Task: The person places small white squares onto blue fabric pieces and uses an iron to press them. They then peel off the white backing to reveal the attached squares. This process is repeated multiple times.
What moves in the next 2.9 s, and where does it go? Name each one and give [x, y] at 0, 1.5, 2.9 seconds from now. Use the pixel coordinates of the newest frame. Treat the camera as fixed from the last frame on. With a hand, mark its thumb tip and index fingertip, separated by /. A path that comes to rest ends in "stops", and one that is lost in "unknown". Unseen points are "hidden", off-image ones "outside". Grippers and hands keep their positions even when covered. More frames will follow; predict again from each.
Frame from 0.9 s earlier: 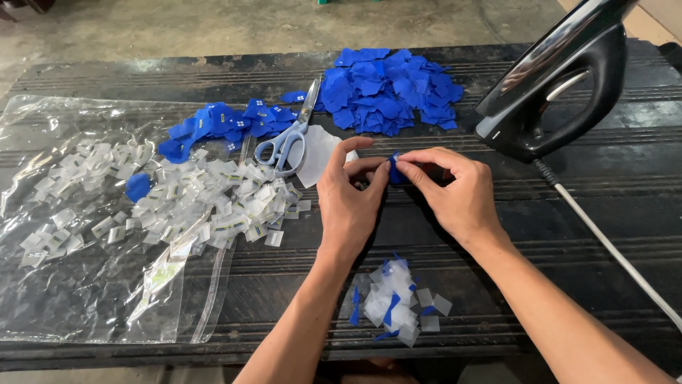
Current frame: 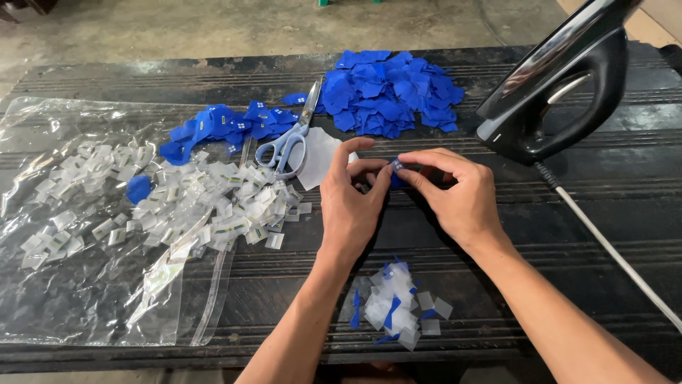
translucent white backing square: [396, 164] [415, 154] hidden
right hand: [397, 170]/[397, 159] [419, 152]/[415, 154] [400, 165]/[401, 138]

